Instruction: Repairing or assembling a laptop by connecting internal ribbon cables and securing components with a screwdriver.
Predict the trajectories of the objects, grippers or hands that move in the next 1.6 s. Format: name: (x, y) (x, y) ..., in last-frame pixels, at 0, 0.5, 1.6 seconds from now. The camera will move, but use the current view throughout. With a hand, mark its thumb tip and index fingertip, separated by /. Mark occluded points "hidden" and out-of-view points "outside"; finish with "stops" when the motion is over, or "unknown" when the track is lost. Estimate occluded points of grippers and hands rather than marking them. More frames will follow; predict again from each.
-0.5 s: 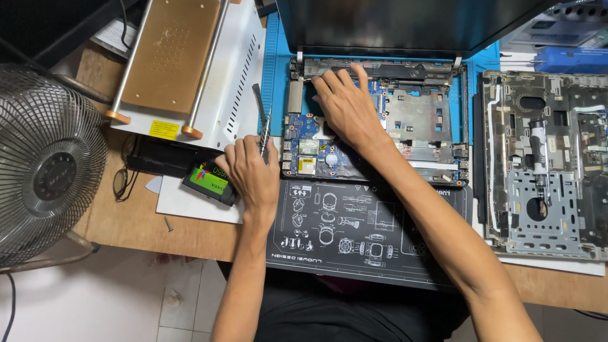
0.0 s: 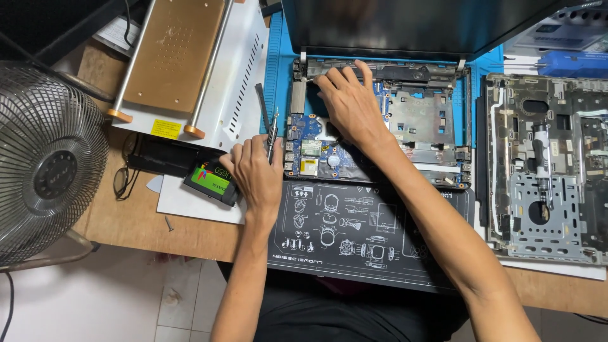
left hand: (281, 139)/(268, 139) (282, 139)/(274, 133) (293, 140)/(292, 138)

